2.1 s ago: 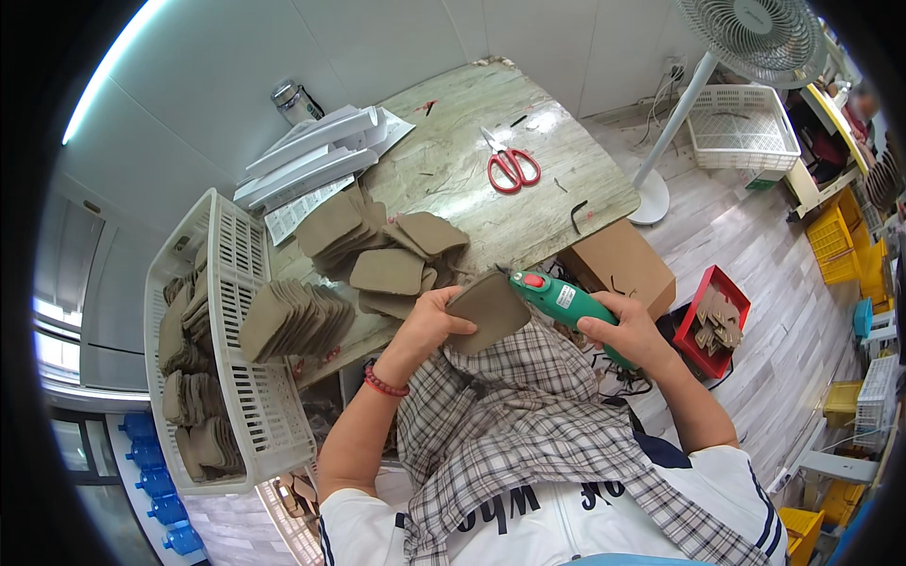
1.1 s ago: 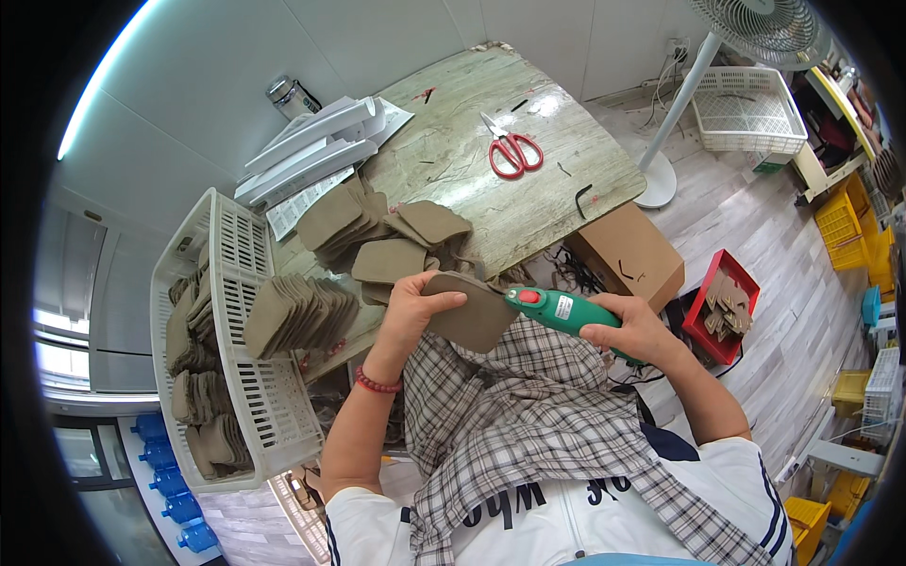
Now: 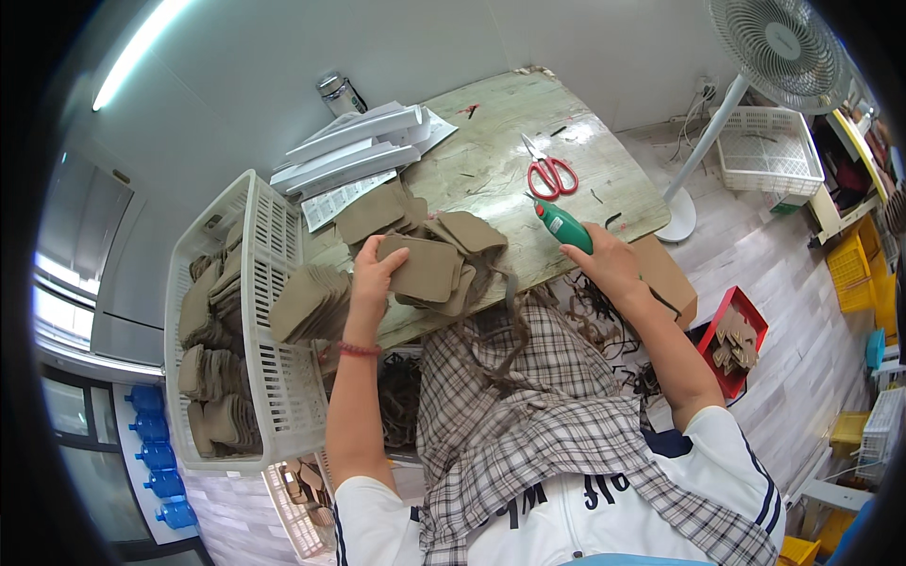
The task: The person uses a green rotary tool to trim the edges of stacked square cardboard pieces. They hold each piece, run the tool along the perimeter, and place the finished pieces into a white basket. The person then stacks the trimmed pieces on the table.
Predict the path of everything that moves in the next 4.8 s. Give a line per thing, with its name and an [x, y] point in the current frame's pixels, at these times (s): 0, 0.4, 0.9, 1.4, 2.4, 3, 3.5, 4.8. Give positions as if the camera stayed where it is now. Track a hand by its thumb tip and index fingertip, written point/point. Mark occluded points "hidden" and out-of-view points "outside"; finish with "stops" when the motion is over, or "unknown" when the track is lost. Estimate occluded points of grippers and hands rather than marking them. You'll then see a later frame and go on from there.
stack of cardboard pieces: [432, 287] [432, 287] [432, 287] [432, 287] [428, 279] [434, 275] [434, 275] [449, 276]
bunch of cardboard trimming strips: [498, 304] [511, 305] [509, 328] [521, 370] hidden hidden hidden hidden
thin cardboard scrap strip: hidden hidden hidden hidden hidden [492, 211] [415, 404] hidden
left hand: [407, 255]/[399, 240] [514, 302]/[510, 267] [514, 319]/[520, 314] [507, 371]/[509, 351] [400, 310]/[418, 300] [404, 325]/[406, 317] [404, 389]/[415, 374] [455, 302]/[413, 253]
right hand: [565, 250]/[584, 228] [553, 242]/[570, 207] [558, 241]/[567, 202] [526, 257]/[522, 214] [479, 255]/[435, 248] [513, 201]/[520, 198] [431, 407]/[425, 395] [466, 308]/[477, 221]

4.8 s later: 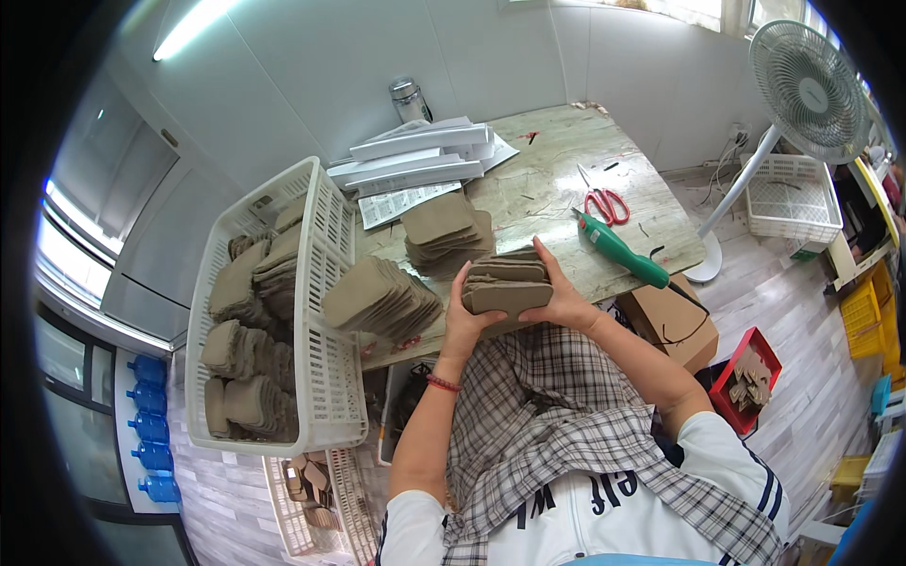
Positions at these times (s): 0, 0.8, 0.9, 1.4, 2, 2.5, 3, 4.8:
stack of cardboard pieces: [507, 287] [524, 267] [526, 266] [520, 268] [522, 263] [523, 263] [525, 261] [534, 294]
left hand: [508, 313]/[469, 263] [514, 317]/[520, 245] [513, 314]/[515, 241] [506, 316]/[499, 279] [500, 281]/[501, 279] [491, 278]/[496, 276] [498, 303]/[482, 268] [538, 316]/[533, 249]
right hand: [519, 319]/[535, 239] [531, 315]/[548, 230] [532, 315]/[550, 230] [535, 317]/[548, 234] [538, 314]/[547, 233] [539, 312]/[547, 233] [539, 312]/[551, 231] [539, 322]/[554, 236]

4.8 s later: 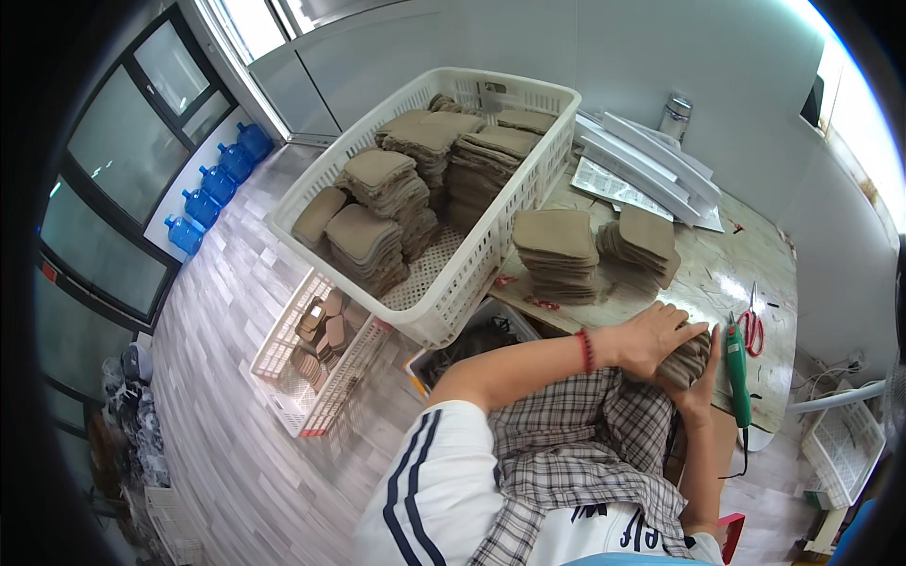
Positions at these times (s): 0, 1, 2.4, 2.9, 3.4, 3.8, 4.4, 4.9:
stack of cardboard pieces: [685, 358] [419, 240] [405, 283] stops
tall stack of cardboard pieces: [558, 253] [558, 253] [558, 253] [558, 253] [558, 253] [558, 253] [549, 268] [563, 276]
left hand: [661, 372]/[703, 323] [397, 251]/[416, 172] [450, 275]/[455, 265] [454, 281]/[456, 264] [441, 254]/[444, 249] [506, 192]/[512, 186] [554, 269]/[552, 255] [544, 303]/[569, 246]
right hand: [656, 377]/[717, 325] [599, 372]/[640, 312] [596, 399]/[609, 365] [598, 403]/[607, 373] [599, 398]/[609, 371] [636, 327]/[634, 322] [589, 254]/[591, 264] [578, 297]/[603, 248]

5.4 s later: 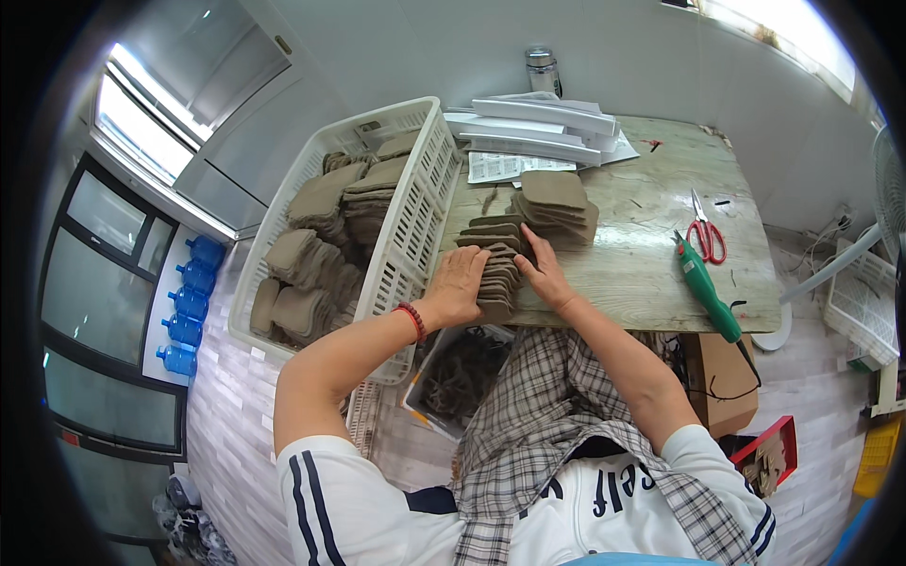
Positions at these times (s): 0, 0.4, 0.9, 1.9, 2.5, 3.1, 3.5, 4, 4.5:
tall stack of cardboard pieces: [494, 272] [492, 273] [334, 223] [372, 297] [366, 303] [371, 297] [367, 300] [357, 287] [357, 287]
left hand: [481, 306]/[487, 253] [488, 309]/[495, 266] [346, 255]/[314, 189] [380, 292]/[385, 258] [389, 295]/[401, 262] [401, 272]/[403, 255] [399, 278]/[401, 265] [456, 315]/[465, 300] [486, 313]/[483, 295]
right hand: [515, 259]/[524, 226] [520, 255]/[519, 232] [505, 274]/[517, 236] [512, 272]/[521, 237] [512, 271]/[522, 239] [510, 272]/[518, 239] [511, 270]/[520, 236] [505, 253]/[530, 242] [502, 263]/[505, 251]

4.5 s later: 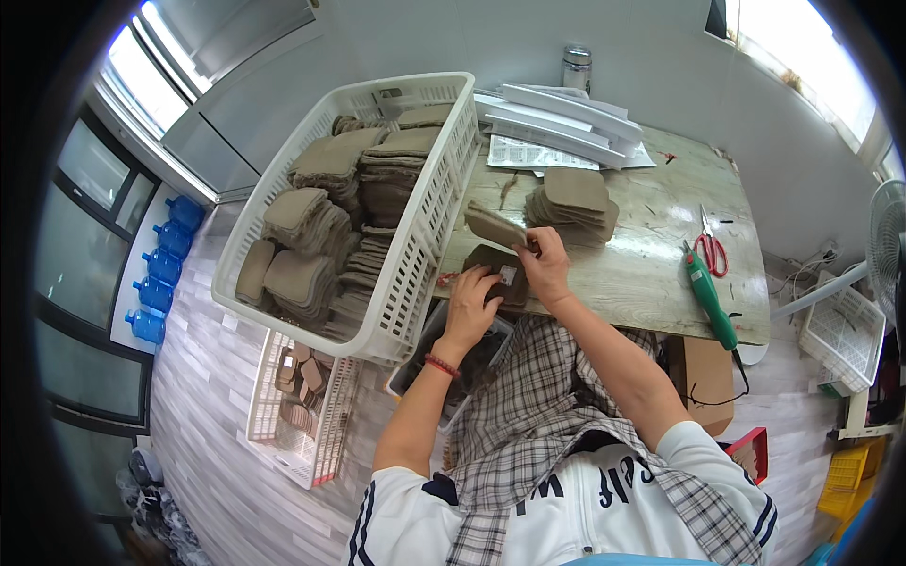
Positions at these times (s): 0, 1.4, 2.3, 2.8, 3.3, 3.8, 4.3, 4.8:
small cardboard stack with white label: [497, 276] [529, 266] [540, 280] [342, 282] [349, 309] [349, 312] [336, 311] [336, 311]
left hand: [499, 297]/[499, 279] [506, 278]/[515, 238] [523, 289]/[533, 264] [314, 290]/[324, 258] [336, 311]/[359, 289] [341, 329]/[376, 296] [340, 307]/[378, 287] [350, 269]/[375, 255]
right hand: [521, 248]/[527, 236] [528, 291]/[539, 231] [526, 306]/[536, 255] [560, 300]/[567, 271] stops

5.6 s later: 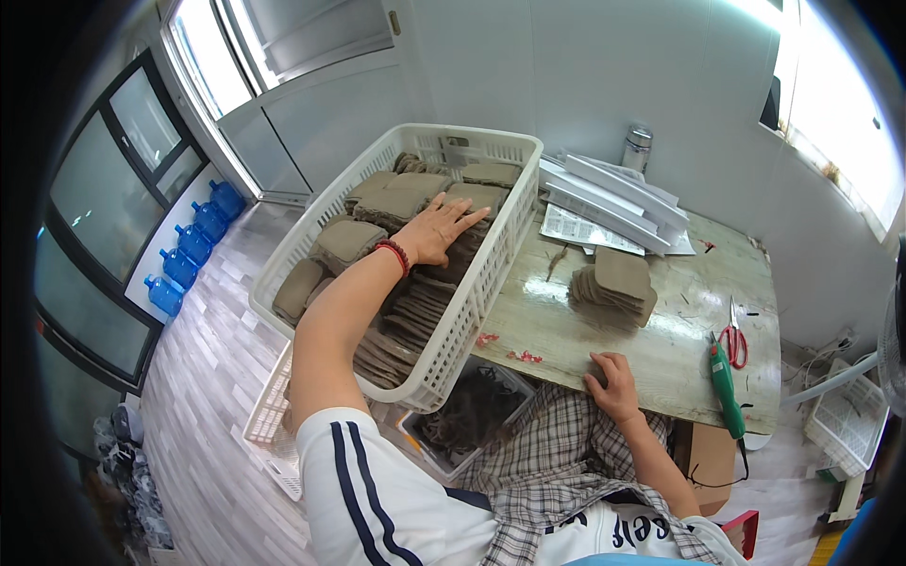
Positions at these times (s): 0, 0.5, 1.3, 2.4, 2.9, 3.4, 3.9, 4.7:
stack of untrimmed cardboard pieces: [474, 209] [472, 209] [472, 213] [626, 341] [676, 351] stops
left hand: [445, 261]/[487, 208] [449, 255]/[493, 210] [453, 240]/[492, 218] [619, 366]/[657, 366] [673, 382]/[711, 369] [497, 188]/[500, 189] [467, 254]/[448, 242] [455, 260]/[438, 259]
right hand: [590, 379]/[596, 356] [591, 380]/[596, 356] [591, 379]/[595, 357] [659, 370]/[672, 359] [715, 369]/[711, 358] [718, 375]/[722, 363] [716, 381]/[713, 372] [709, 377]/[704, 372]

